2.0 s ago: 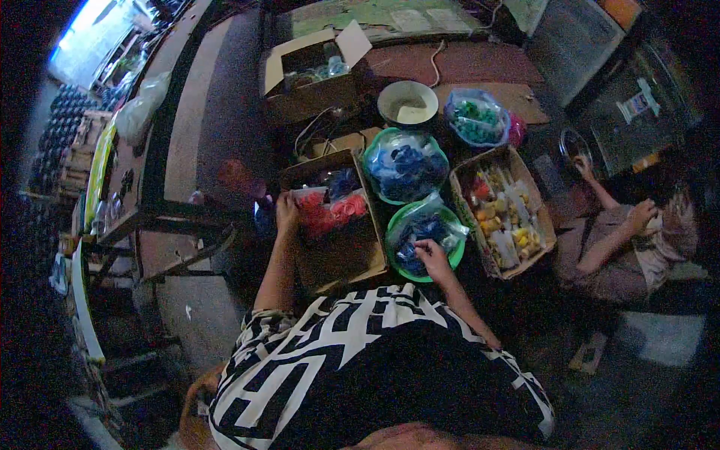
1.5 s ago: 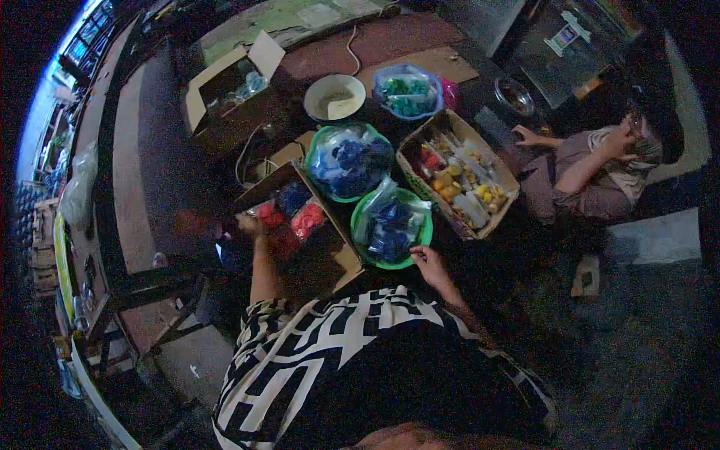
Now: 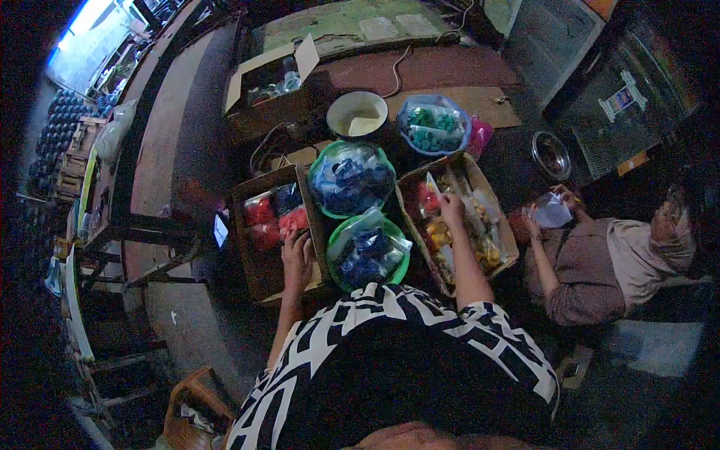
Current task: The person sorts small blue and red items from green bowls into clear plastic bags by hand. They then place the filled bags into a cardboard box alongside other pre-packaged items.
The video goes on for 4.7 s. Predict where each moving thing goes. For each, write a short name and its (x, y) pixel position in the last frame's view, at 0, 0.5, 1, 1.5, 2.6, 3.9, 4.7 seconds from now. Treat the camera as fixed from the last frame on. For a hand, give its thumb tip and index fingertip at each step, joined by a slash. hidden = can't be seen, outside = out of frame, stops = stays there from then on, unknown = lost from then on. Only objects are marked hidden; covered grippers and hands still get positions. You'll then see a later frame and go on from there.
clear bag of red and yellow pieces: (429, 197) (376, 248) (284, 222) (290, 199) (286, 201) (286, 201) hidden
clear bag of red pieces: hidden hidden hidden hidden hidden (353, 258) (291, 198)
left hand: (308, 241)/(305, 229) (362, 238)/(360, 223) (269, 210)/(275, 212) (282, 192)/(278, 190) (279, 221)/(270, 207) (344, 244)/(341, 231) (274, 188)/(271, 193)
right hand: (439, 191)/(443, 190) (398, 236)/(397, 232) (369, 253)/(369, 245) (393, 276)/(396, 269) (424, 227)/(425, 220) (368, 252)/(369, 251) (353, 265)/(355, 255)

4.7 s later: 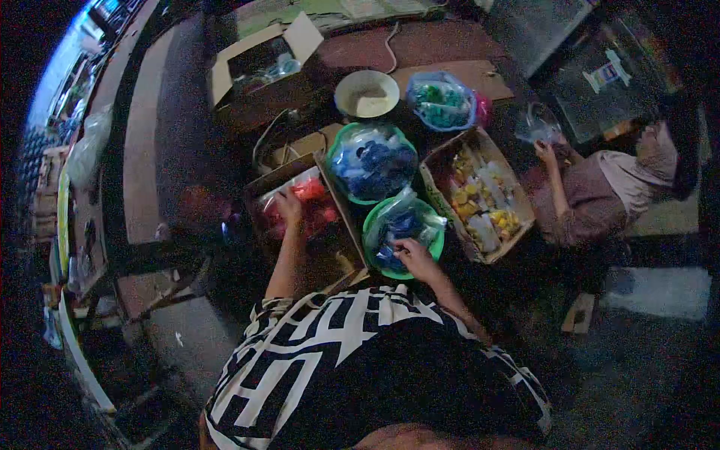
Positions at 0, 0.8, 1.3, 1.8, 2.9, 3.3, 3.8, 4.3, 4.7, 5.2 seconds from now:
clear bag of red pieces: hidden hidden hidden (436, 178) (273, 206) (276, 198) (271, 202) stops
right hand: (399, 250)/(397, 240) (425, 232)/(425, 223) (447, 172)/(453, 166) (445, 171)/(450, 166) (388, 242)/(386, 232) (413, 262)/(413, 253) (424, 261)/(425, 253) (447, 222)/(447, 216) (470, 163)/(475, 153) (460, 166)/(462, 161)

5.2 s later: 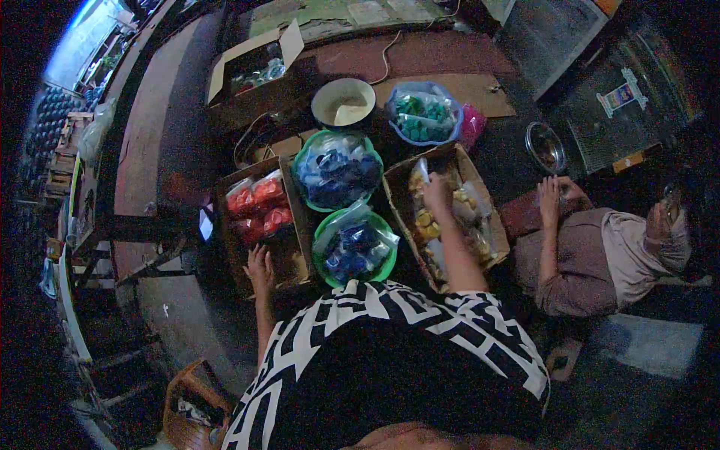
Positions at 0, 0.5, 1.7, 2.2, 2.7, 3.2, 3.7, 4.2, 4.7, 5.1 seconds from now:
clear bag of red pieces: hidden hidden (306, 245) (265, 218) (247, 218) stops
clear bag of red pieces: hidden hidden hidden hidden hidden hidden hidden (426, 175) (319, 272) (276, 230)
clear bag of dark pieces: (421, 178) (405, 199) stops
left hand: (268, 253)/(264, 244) (277, 244)/(273, 233) (287, 238)/(290, 236) (252, 219)/(247, 217) (262, 220)/(255, 202) (265, 228)/(255, 212) (266, 260)/(255, 249) (277, 252)/(269, 240) (309, 263)/(306, 242) (264, 221)/(260, 218)
right hand: (424, 183)/(428, 179) (421, 178)/(426, 176) (330, 242)/(330, 234) (338, 260)/(340, 252) (361, 270)/(363, 262) (407, 228)/(409, 220) (436, 179)/(441, 166) (432, 178)/(438, 177) (328, 261)/(331, 256) (319, 259)/(320, 245)

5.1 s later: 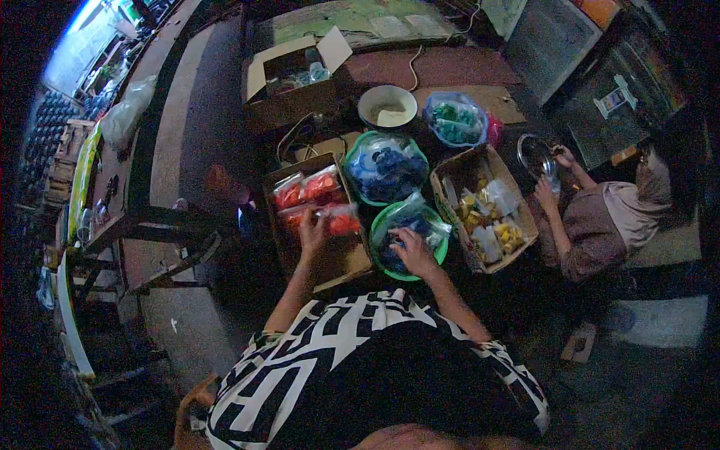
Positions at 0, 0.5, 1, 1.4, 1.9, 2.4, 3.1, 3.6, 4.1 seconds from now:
clear bag of red pieces: (340, 220) (330, 201) (333, 201) (329, 204) stops
clear bag of yellow pieces: (469, 205) (469, 205) (469, 205) (469, 205) (472, 205) (405, 225) (328, 259) hidden hidden
left hand: (328, 211)/(323, 209) (318, 191)/(311, 185) (333, 188)/(326, 173) (342, 206)/(336, 192) (360, 239)/(357, 229) (396, 233)/(375, 207) (288, 255)/(281, 249) (283, 267)/(281, 260) (314, 264)/(317, 254)
right hand: (393, 244)/(393, 231) (419, 271)/(421, 261) (431, 267)/(432, 258) (473, 222)/(477, 214) (478, 202)/(480, 205) (420, 216)/(420, 213) (329, 240)/(331, 240) (326, 253)/(328, 249) (362, 227)/(365, 222)

